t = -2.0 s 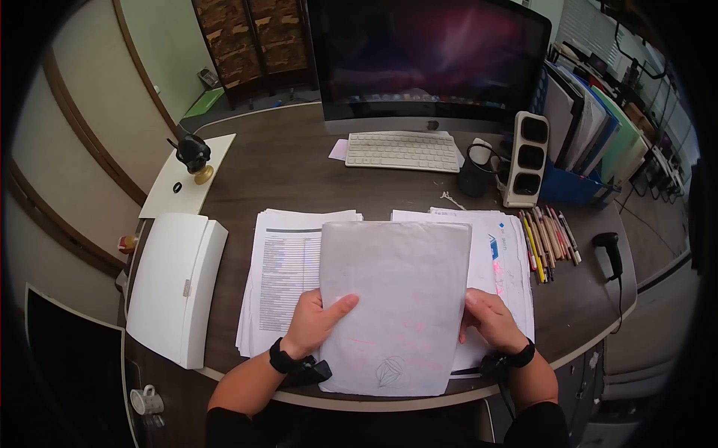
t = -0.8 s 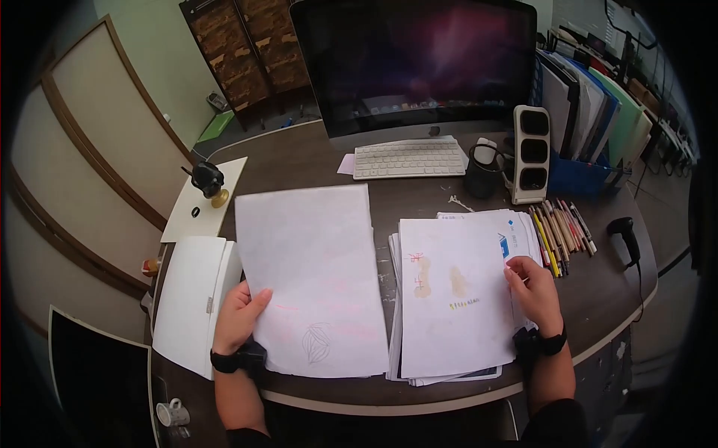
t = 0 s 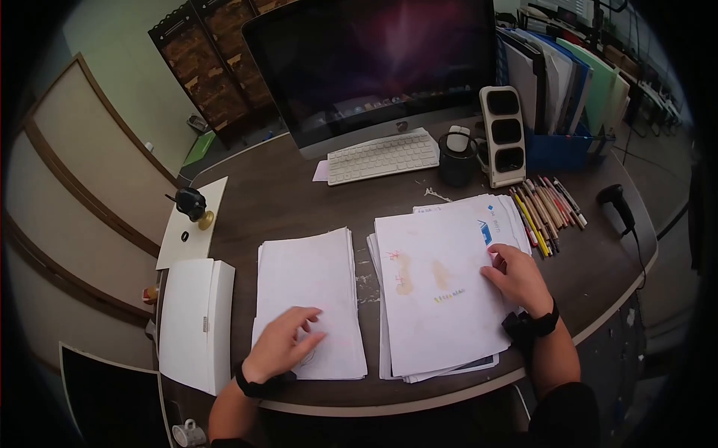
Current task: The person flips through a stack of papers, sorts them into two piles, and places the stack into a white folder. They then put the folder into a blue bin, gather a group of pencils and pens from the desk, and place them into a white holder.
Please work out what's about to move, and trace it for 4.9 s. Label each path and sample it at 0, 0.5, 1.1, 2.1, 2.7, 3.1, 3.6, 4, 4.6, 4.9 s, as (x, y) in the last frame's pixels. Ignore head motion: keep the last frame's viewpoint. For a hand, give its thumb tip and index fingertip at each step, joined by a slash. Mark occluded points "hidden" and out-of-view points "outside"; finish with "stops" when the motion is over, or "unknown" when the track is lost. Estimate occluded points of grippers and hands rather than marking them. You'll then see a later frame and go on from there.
white sheet with tan stains and red marks: (440, 289) (440, 287) (440, 286) (435, 283) (410, 268) (370, 282) (370, 299) hidden hidden hidden
table sheet with multicolored highlights: hidden hidden hidden hidden hidden (473, 250) (446, 258) (412, 295) (408, 301) (407, 300)
left hand: (320, 334)/(314, 313) (391, 330)/(379, 327) (387, 323)/(381, 313) (387, 315)/(386, 314) (355, 300)/(362, 296) (320, 296)/(329, 289) (350, 308)/(365, 306) (352, 308)/(370, 317) (356, 309)/(372, 318) (364, 320)/(375, 315)
right hand: (488, 272)/(494, 255) (493, 263)/(492, 249) (493, 262)/(486, 248) (487, 262)/(486, 242) (478, 271)/(478, 267) (513, 235)/(505, 240) (497, 248)/(484, 244) (466, 289)/(456, 278) (461, 301)/(452, 294) (464, 298)/(461, 295)

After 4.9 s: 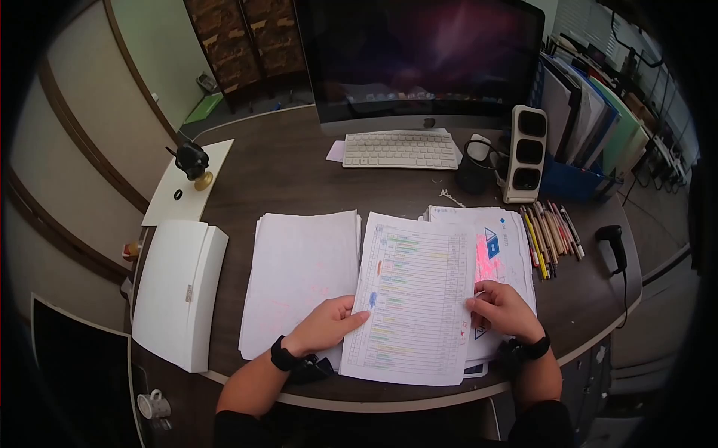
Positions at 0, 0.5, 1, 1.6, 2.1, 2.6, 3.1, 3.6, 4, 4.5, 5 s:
table sheet with multicolored highlights: (413, 299) (355, 272) (322, 297) (328, 293) stops
sheet with blue triangles and pink scribble: (494, 263) (494, 263) (494, 263) (494, 263) (494, 263) (494, 263) (494, 263) (494, 263) (493, 280) (447, 293) (388, 287)
left hand: (367, 313)/(377, 310) (287, 288)/(300, 275) (255, 303)/(264, 295) (257, 314)/(245, 294) (277, 368)/(274, 319) (282, 368)/(290, 324) (336, 376)/(363, 348) (386, 379)/(403, 344) (399, 376)/(415, 344) (384, 308)/(389, 291) (345, 290)/(351, 285)
right hand: (469, 306)/(465, 302) (485, 291)/(482, 291) (486, 293)/(486, 290) (482, 296)/(483, 289) (480, 295)/(481, 288) (482, 296)/(483, 287) (521, 273)/(523, 265) (518, 276)/(528, 262) (518, 272)/(524, 264) (487, 298)/(479, 292) (519, 270)/(531, 256)

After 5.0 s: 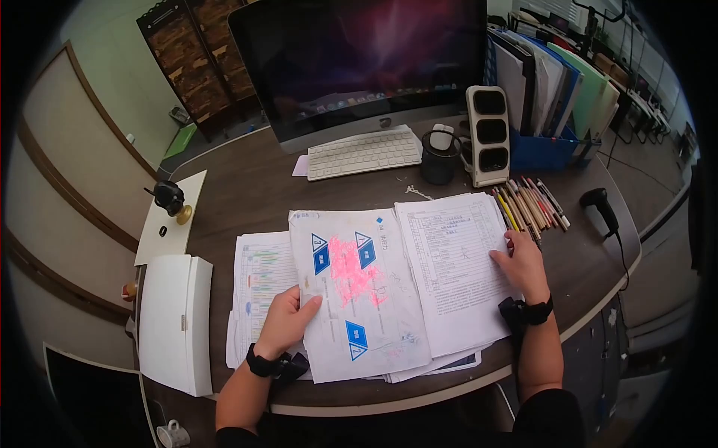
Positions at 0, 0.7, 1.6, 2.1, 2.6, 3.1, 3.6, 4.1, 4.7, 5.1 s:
printed form with blue handwriting: (458, 269) (458, 267) (482, 254) (373, 293) (368, 299) (370, 296) (369, 298) (370, 295) hidden hidden
printed sheet with purple bar chart: hidden hidden (370, 277) (370, 277) (370, 277) (370, 277) (414, 260) (405, 215) (310, 306) (293, 312)
left hand: (319, 300)/(326, 294) (311, 296)/(318, 286) (319, 298)/(333, 294) (307, 285)/(332, 290) (324, 300)/(335, 293) (321, 300)/(333, 293) (322, 300)/(333, 295) (318, 299)/(331, 290) (319, 298)/(333, 292) (307, 287)/(331, 288)
right hand: (497, 253)/(508, 236) (499, 255)/(508, 242) (494, 243)/(487, 244) (427, 276)/(423, 274) (424, 285)/(424, 274) (495, 253)/(506, 242) (485, 258)/(498, 250) (536, 214)/(526, 205) (429, 269)/(419, 267) (412, 279)/(407, 282)

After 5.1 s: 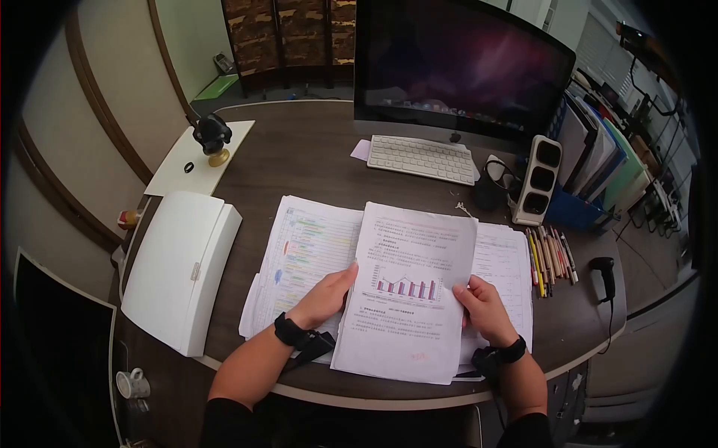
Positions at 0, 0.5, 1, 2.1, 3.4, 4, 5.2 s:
printed sheet with purple bar chart: (406, 291) (413, 288) (437, 272) (454, 268) (318, 280) (316, 274) (316, 274)
left hand: (358, 269)/(375, 276) (368, 285)/(377, 280) (367, 282)/(381, 267) (410, 290)/(419, 269) (272, 295)/(261, 282) (265, 312)/(249, 299) (277, 321)/(251, 308)
right hand: (457, 287)/(449, 288) (464, 292)/(473, 270) (474, 298)/(474, 273) (475, 306)/(475, 287) (402, 348)/(398, 324) (382, 355)/(379, 321) (346, 373)/(367, 348)

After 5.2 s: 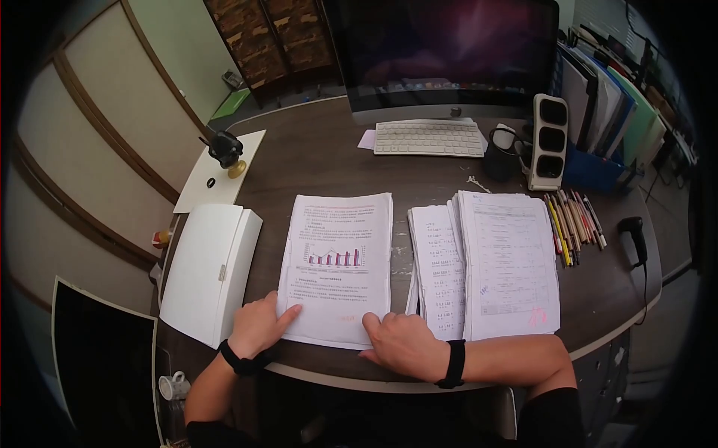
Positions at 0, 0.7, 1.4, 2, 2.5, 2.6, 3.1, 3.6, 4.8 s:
printed form with pink grade mark: (508, 264) (508, 264) (508, 264) (508, 264) (508, 259) (507, 258) (518, 241) (434, 273) (420, 263)
left hand: (297, 309)/(274, 300) (301, 344)/(299, 301) (405, 321)/(411, 296) (406, 284)/(412, 276) (401, 280)/(409, 273) (401, 280)/(409, 274) (401, 280)/(409, 275) (400, 284)/(405, 272) (389, 262)/(396, 250)
right hand: (361, 355)/(380, 329) (364, 347)/(377, 333) (537, 249)/(547, 237) (538, 253)/(551, 227) (542, 251)/(552, 234) (543, 250)/(553, 235) (551, 233)/(543, 228) (496, 270)/(491, 255) (532, 253)/(544, 239)

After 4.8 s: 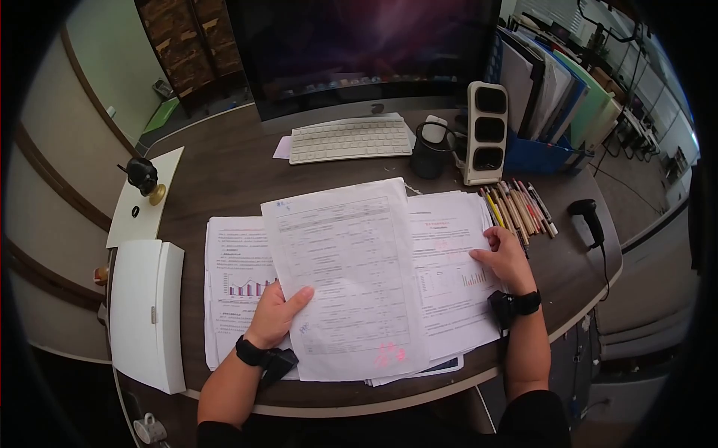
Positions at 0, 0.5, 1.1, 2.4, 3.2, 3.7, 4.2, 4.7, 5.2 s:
printed form with pink grade mark: (346, 286) (345, 285) (346, 281) (360, 297) (360, 292) (366, 291) (381, 272) (349, 260) (246, 292)
printed sheet with small orange chart: (454, 269) (440, 274) (448, 254) (421, 268) hidden hidden hidden hidden hidden
right hand: (474, 255)/(487, 238) (484, 246)/(491, 243) (508, 223)/(495, 218) (440, 280)/(422, 277) (427, 296)/(411, 296) (426, 289)/(421, 300) (445, 273)/(435, 285) (466, 267)/(447, 282) (477, 249)/(468, 257)

